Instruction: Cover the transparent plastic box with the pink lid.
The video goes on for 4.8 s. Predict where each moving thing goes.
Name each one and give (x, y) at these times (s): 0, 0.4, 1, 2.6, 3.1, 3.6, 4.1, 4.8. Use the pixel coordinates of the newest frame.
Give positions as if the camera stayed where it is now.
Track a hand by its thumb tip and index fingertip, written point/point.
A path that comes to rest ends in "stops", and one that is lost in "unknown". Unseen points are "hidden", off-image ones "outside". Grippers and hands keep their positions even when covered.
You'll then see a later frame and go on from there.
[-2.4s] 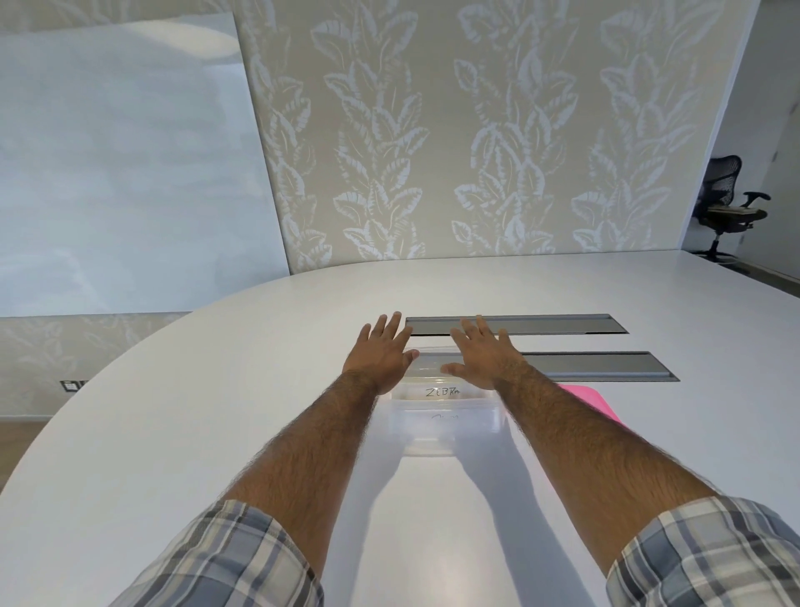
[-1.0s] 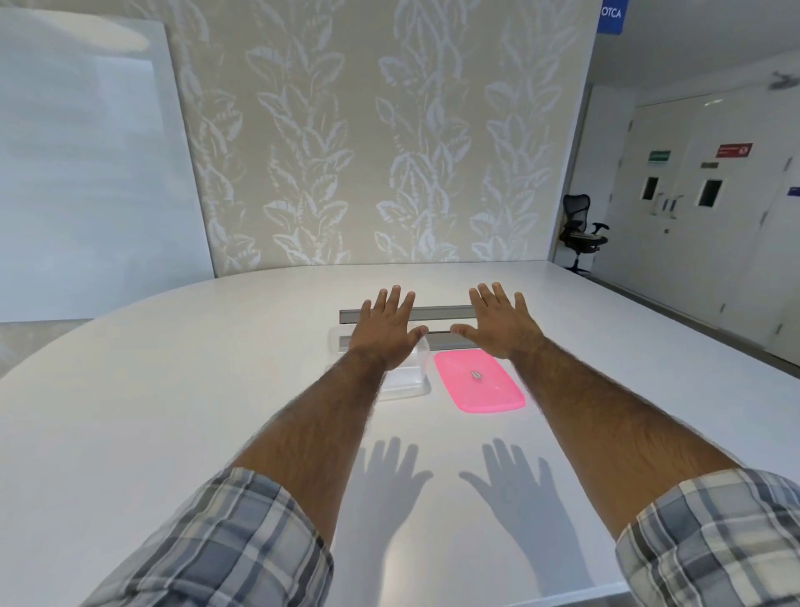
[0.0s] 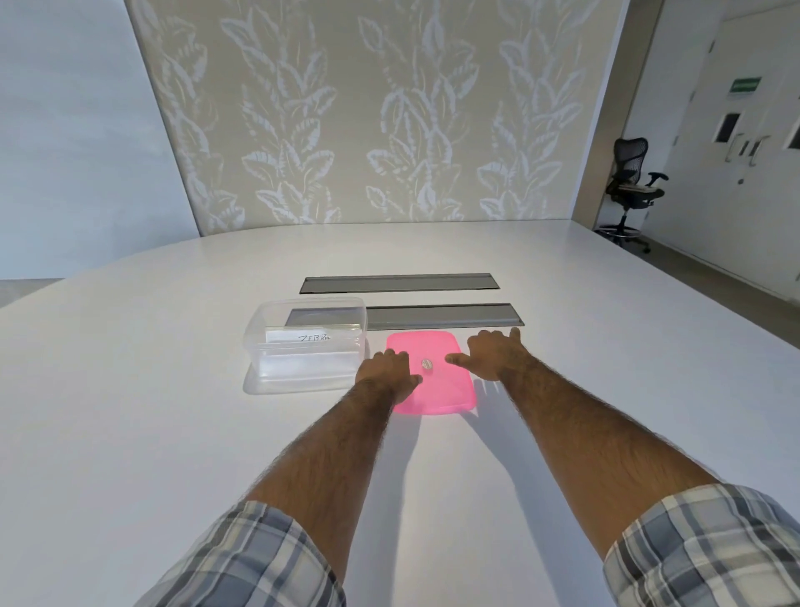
pink plastic lid: (429, 370) (429, 369) (430, 368) (367, 304) (304, 301) (285, 281) (269, 292) (292, 304)
left hand: (418, 376)/(400, 359) (414, 372)/(393, 367) (404, 362)/(392, 364) (324, 307)/(335, 292) (268, 300)/(280, 285) (250, 301)/(253, 308) (229, 292)/(229, 291) (246, 298)/(240, 287)
right hand: (447, 354)/(477, 356) (444, 367)/(467, 366) (446, 373)/(464, 367) (406, 297)/(406, 294) (369, 270)/(365, 265) (360, 262)/(363, 259) (335, 274)/(361, 285) (343, 297)/(370, 301)

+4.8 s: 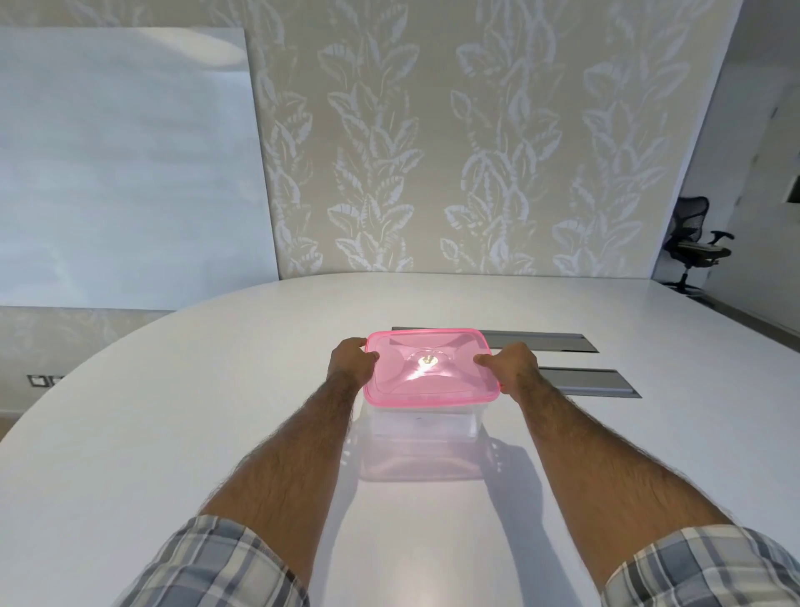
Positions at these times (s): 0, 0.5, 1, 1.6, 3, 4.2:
pink plastic lid: (429, 365) (435, 376) (425, 376) stops
left hand: (375, 355)/(364, 341) (381, 363)/(375, 355) (374, 359)/(368, 356) (370, 361)/(365, 366) (377, 344)/(369, 355) (388, 337)/(378, 350)
right hand: (473, 360)/(495, 365) (480, 370)/(499, 376) (469, 375)/(486, 382) (470, 365)/(484, 376) (476, 353)/(481, 363) (474, 349)/(477, 358)

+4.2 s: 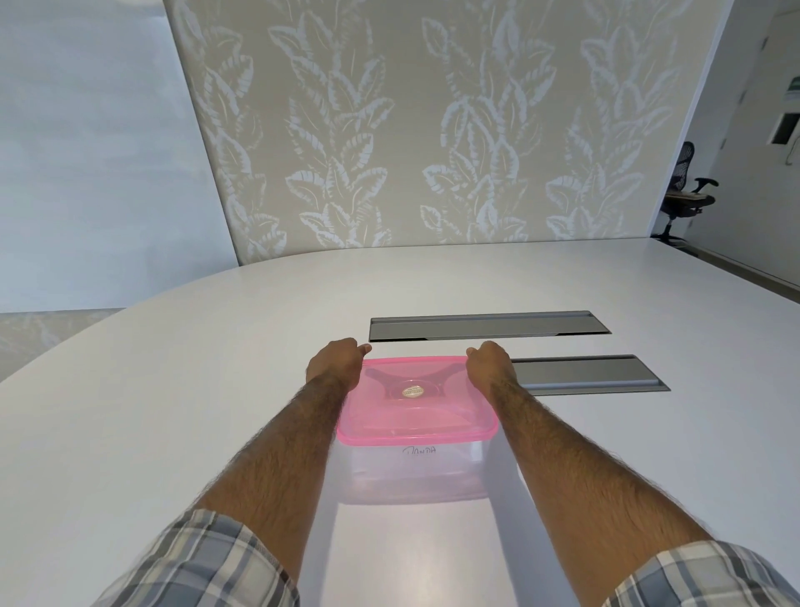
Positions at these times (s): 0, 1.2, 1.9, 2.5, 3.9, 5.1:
left hand: (364, 344)/(353, 361) (381, 356)/(371, 351) (421, 381)/(387, 354) (429, 386)/(387, 354) (427, 385)/(389, 356) (393, 394)/(370, 368)
right hand: (473, 351)/(477, 361) (467, 345)/(478, 354) (468, 345)/(474, 363) (460, 330)/(476, 346) (483, 373)/(493, 400) (413, 386)/(440, 366)

